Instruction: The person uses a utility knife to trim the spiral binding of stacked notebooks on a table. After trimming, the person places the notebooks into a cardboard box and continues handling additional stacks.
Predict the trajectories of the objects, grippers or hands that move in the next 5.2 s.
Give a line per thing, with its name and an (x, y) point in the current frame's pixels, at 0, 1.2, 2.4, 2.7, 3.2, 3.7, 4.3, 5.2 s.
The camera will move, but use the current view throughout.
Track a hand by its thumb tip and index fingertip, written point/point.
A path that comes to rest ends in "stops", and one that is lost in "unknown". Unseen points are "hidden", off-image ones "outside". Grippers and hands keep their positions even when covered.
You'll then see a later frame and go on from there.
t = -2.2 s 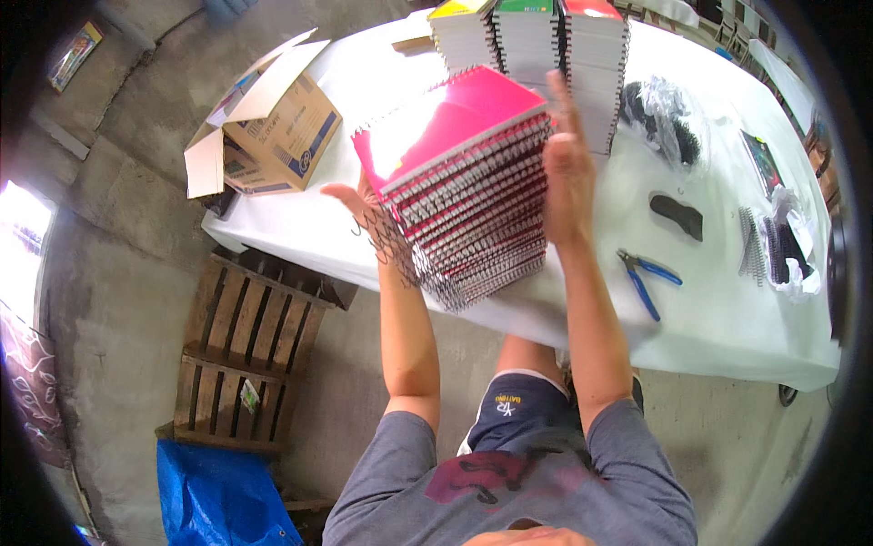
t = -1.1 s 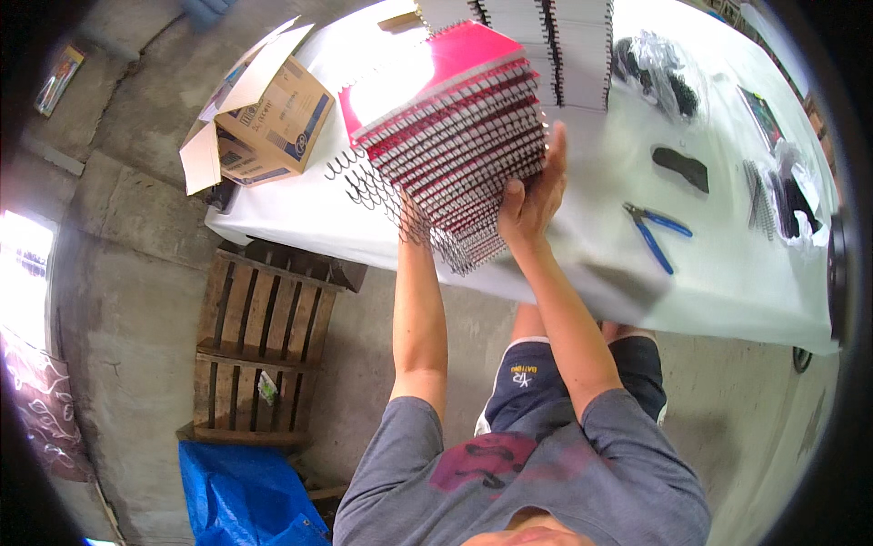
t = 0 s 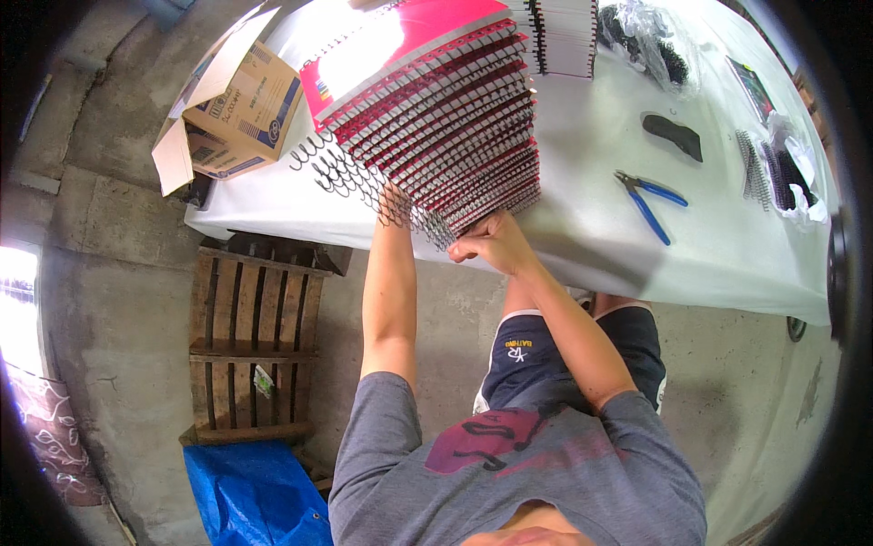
blue-handled cutting pliers: (644, 198) (523, 275) (497, 253) (497, 254) (496, 253) (490, 251) (495, 251) (486, 246)
left hand: (353, 152)/(413, 142) (461, 240)/(456, 233) (459, 241)/(459, 238) (463, 245)/(460, 239) (456, 256)/(452, 249) (451, 237)/(450, 227) (451, 239)/(450, 229) (444, 241)/(448, 233)
right hand: (456, 249)/(454, 250) (529, 289)/(523, 246) (517, 270)/(503, 236) (514, 266)/(502, 230) (515, 261)/(499, 233) (509, 260)/(495, 226) stops

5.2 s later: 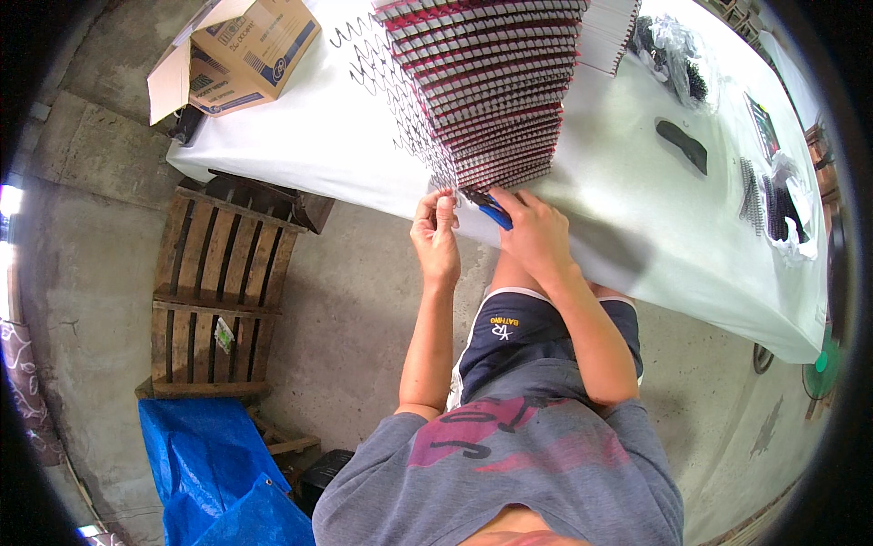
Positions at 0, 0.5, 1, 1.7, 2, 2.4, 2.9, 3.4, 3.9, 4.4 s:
blue-handled cutting pliers: (490, 207) (496, 205) (487, 205) (488, 201) (487, 200) (490, 198) (498, 193) (486, 193) (501, 193) (491, 192)
left hand: (444, 198)/(448, 191) (446, 185)/(447, 177) (441, 182)/(446, 178) (444, 184)/(447, 175) (444, 184)/(448, 178) (443, 187)/(446, 179) (425, 186)/(428, 169) (443, 173)/(445, 170) stops
right hand: (505, 224)/(496, 190) (508, 219)/(504, 180) (504, 223)/(496, 185) (505, 218)/(500, 180) (503, 217)/(500, 182) (507, 217)/(500, 186) (517, 210)/(511, 171) (497, 205)/(499, 177) (515, 205)/(510, 169) (507, 210)/(499, 175)

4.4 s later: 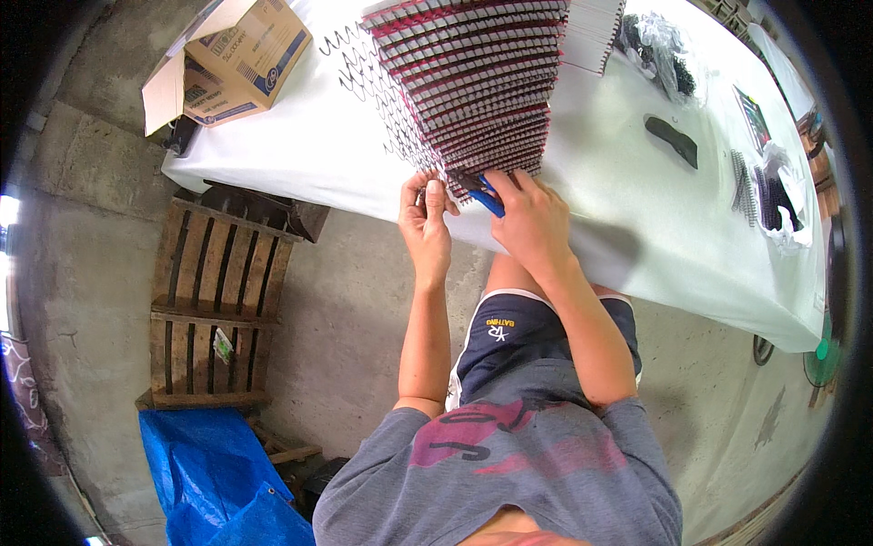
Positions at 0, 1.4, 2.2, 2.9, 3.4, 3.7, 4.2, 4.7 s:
blue-handled cutting pliers: (482, 194) (479, 185) (476, 182) (475, 180) (480, 178) (469, 174) (482, 179) (724, 224)
bunch of black spiral coil offcuts: (423, 198) (411, 194) (413, 188) (405, 190) (386, 194) (393, 189) (400, 197) (690, 97)
left hand: (433, 182)/(436, 174) (431, 178)/(428, 165) (429, 168)/(429, 164) (425, 171)/(424, 160) (401, 177)/(389, 156) (417, 174)/(408, 151) (391, 198)/(394, 185) (691, 80)/(689, 81)
right hand: (499, 212)/(490, 177) (493, 204)/(491, 165) (491, 199)/(488, 172) (486, 194)/(492, 168) (495, 194)/(490, 160) (483, 191)/(486, 154) (495, 191)/(487, 154) (713, 221)/(728, 211)

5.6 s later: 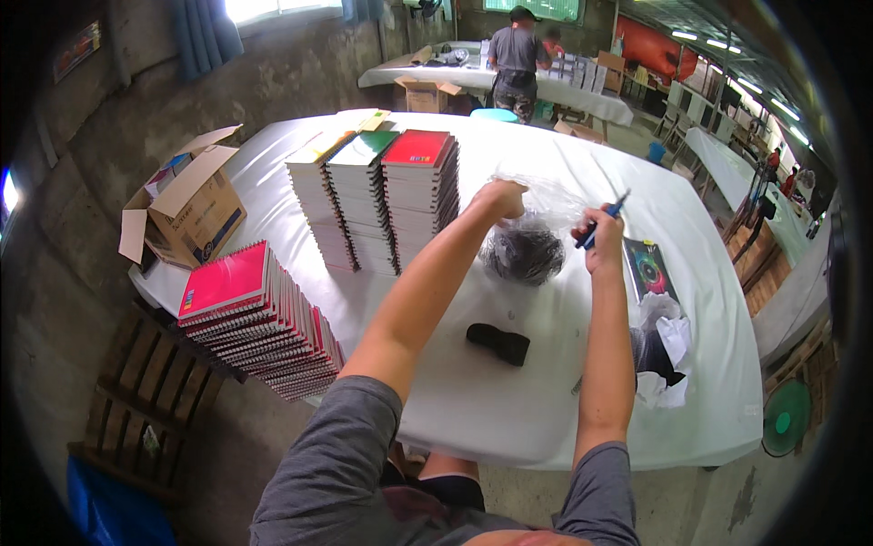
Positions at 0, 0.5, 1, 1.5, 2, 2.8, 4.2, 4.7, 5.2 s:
blue-handled cutting pliers: (600, 222) (597, 272) (574, 382) (300, 402) (289, 386) (285, 389) (285, 388) (279, 379) (285, 385)
left hand: (510, 214)/(528, 187) (530, 273)/(549, 232) (358, 465)/(363, 454) (264, 360)/(262, 349) (256, 358)/(258, 352) (256, 365)/(258, 356) (231, 367)/(241, 356) (245, 349)/(251, 348) (243, 351)/(252, 349)
right hand: (586, 210)/(599, 207) (579, 263)/(591, 260) (587, 376)/(578, 347) (308, 413)/(290, 383) (294, 397)/(285, 368) stops

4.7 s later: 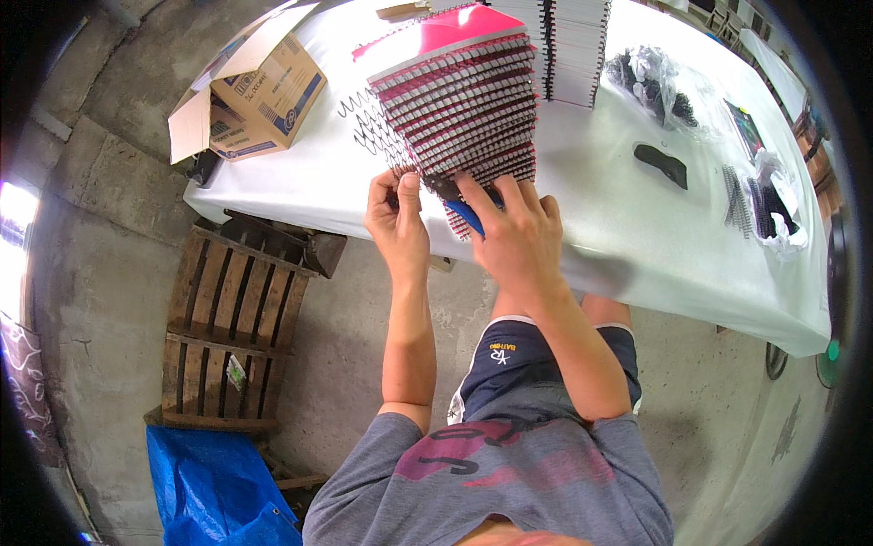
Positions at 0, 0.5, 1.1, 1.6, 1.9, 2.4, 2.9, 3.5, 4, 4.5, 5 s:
blue-handled cutting pliers: (460, 206) (477, 209) (474, 205) (468, 199) (473, 199) (473, 194) (467, 196) (503, 200) (708, 336) (700, 285) (522, 206)
bunch of black spiral coil offcuts: (394, 195) (397, 195) (395, 201) (396, 201) (393, 195) (395, 200) (395, 201) (424, 243) (681, 136) hidden hidden
left hand: (407, 173)/(409, 175) (407, 174)/(413, 174) (406, 180)/(406, 172) (407, 180)/(409, 170) (405, 177)/(403, 163) (411, 177)/(407, 160) (410, 178)/(408, 163) (416, 228)/(432, 208) (673, 115)/(683, 120) (718, 183)/(720, 147) (410, 165)/(371, 134)
right hand: (482, 222)/(465, 178) (488, 220)/(479, 174) (486, 221)/(476, 178) (483, 215)/(468, 170) (486, 213)/(473, 170) (489, 211)/(478, 156) (477, 212)/(467, 163) (510, 207)/(506, 159) (697, 332)/(710, 315) (688, 300)/(701, 263) (520, 226)/(516, 170)

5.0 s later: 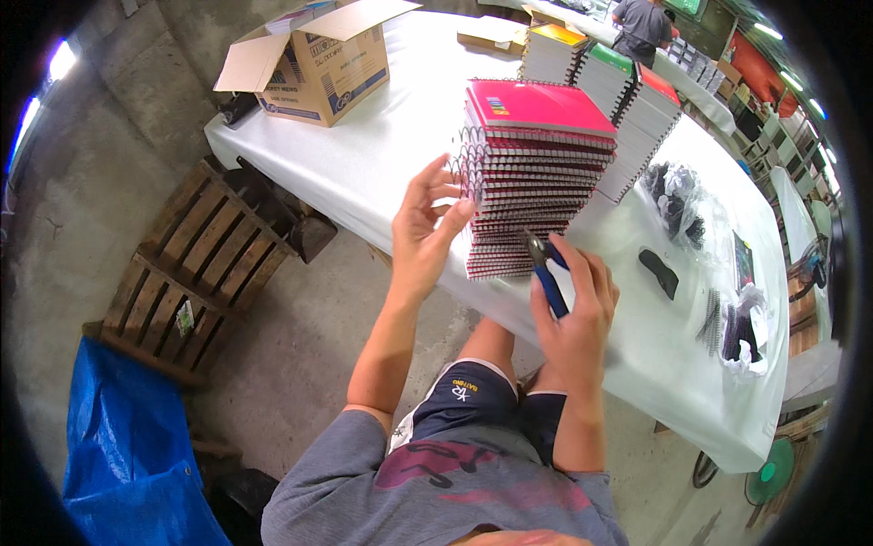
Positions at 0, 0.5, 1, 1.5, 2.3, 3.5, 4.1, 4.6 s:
blue-handled cutting pliers: (548, 274) (517, 245) (514, 241) (512, 232) (514, 236) (508, 228) (503, 220) (500, 219)
bunch of black spiral coil offcuts: hidden hidden hidden hidden (448, 217) (446, 168) (445, 178) (439, 197)
left hand: (470, 203)/(444, 158) (471, 194)/(467, 179) (469, 191)/(463, 178) (470, 198)/(464, 184) (439, 212)/(430, 197) (458, 163)/(459, 164) (456, 169)/(454, 170) (460, 181)/(445, 172)
right hand: (539, 290)/(556, 244) (514, 261)/(531, 216) (516, 262)/(524, 221) (514, 249)/(531, 203) (514, 255)/(528, 217) (515, 243)/(529, 199) (506, 235)/(526, 197) (522, 235)/(523, 203)

